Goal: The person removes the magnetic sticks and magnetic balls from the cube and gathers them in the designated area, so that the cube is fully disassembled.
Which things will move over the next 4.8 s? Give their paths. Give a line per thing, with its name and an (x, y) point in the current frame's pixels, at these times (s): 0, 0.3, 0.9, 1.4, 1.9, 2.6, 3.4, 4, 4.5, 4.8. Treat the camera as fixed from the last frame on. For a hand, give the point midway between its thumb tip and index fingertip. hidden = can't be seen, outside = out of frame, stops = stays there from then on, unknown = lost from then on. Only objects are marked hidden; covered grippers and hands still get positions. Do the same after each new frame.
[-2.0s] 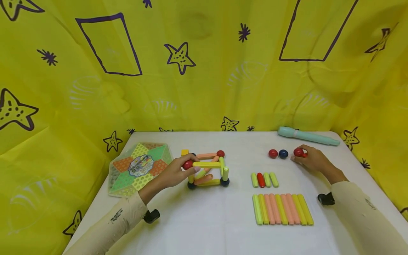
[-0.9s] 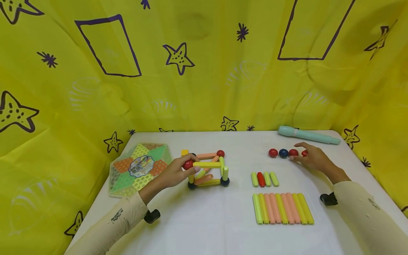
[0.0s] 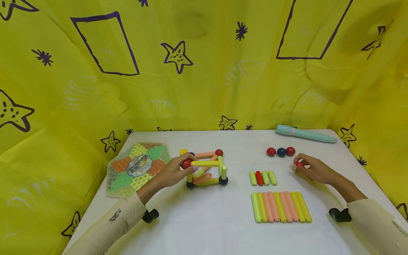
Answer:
short red magnetic stick: (299, 165) (289, 170) (278, 175) (276, 177) stops
long light green magnetic stick: (224, 172) (224, 172) (224, 172) (224, 172) (224, 172) (222, 171) (229, 164) (272, 165) (305, 198) (303, 205)
right hand: (297, 167) (287, 173) (278, 178) (277, 179) (251, 170) (225, 176) (233, 172) (277, 164) (310, 191) (309, 198)

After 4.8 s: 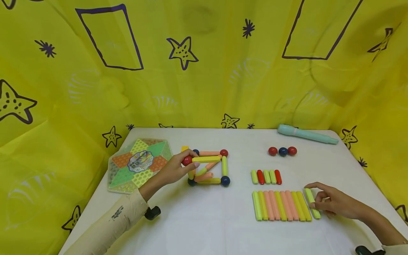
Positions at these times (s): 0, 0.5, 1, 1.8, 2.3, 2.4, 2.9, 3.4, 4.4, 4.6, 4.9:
long yellow magnetic stick: (207, 159) (207, 159) (207, 159) (207, 159) (209, 158) (208, 159) (208, 163) (232, 156) (312, 185) (321, 196) (323, 202)
right hand: (311, 198) (310, 198) (309, 189) (221, 159) (207, 162) (207, 164) (211, 168) (231, 154) (307, 181) (317, 192) (319, 197)

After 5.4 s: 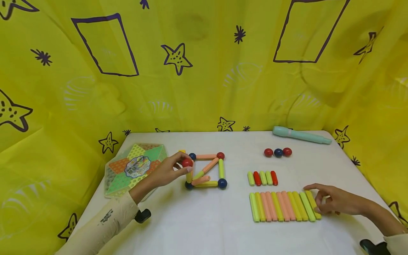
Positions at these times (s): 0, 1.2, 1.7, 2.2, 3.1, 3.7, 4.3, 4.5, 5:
long yellow magnetic stick: (313, 204) hidden (301, 200) stops
long pink magnetic stick: (201, 181) (201, 181) (201, 180) (200, 178) (202, 171) (224, 173) (258, 172) (274, 174) (315, 190)
right hand: (313, 199) (253, 180) (201, 184) (199, 182) (201, 175) (223, 168) (260, 166) (273, 168) (312, 183)

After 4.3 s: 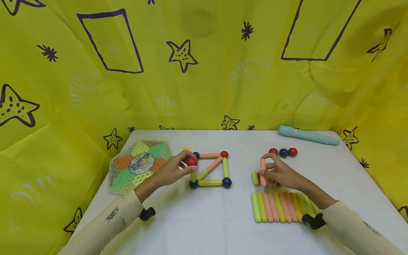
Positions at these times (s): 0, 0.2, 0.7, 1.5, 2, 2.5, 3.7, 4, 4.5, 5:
long pink magnetic stick: (263, 172) (279, 175) (321, 192) (320, 206) (316, 206) stops
red magnetic ball: (192, 162) (191, 162) (191, 162) (191, 162) (191, 163) (191, 165) (190, 163) (200, 159) (255, 142) (262, 147)
left hand: (199, 164) (199, 164) (199, 164) (198, 165) (198, 165) (198, 177) (198, 183) stops
right hand: (264, 166) (278, 168) (318, 185) (319, 202) (318, 199) (283, 174) (192, 167) (202, 161) (256, 145) (264, 149)

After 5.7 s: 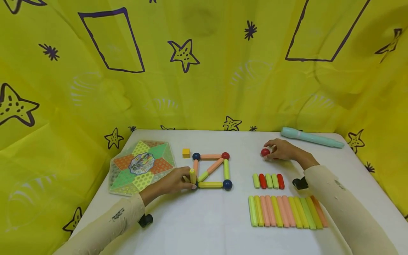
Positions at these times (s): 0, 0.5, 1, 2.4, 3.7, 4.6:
long yellow magnetic stick: (193, 176) (192, 177) (188, 177) (293, 186) (316, 206) (316, 206)
right hand: (267, 152) (236, 158) (193, 181) (294, 179) (322, 192) (230, 185)

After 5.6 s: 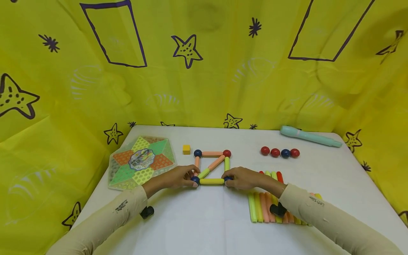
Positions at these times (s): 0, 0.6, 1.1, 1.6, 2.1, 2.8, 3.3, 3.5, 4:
dark blue magnetic ball: (228, 181) (228, 181) (235, 180) (274, 152) (309, 150) (304, 151) stops
right hand: (226, 183) (227, 186) (234, 185) (274, 155) (310, 151) (307, 153) (311, 147) (299, 139) (234, 154)

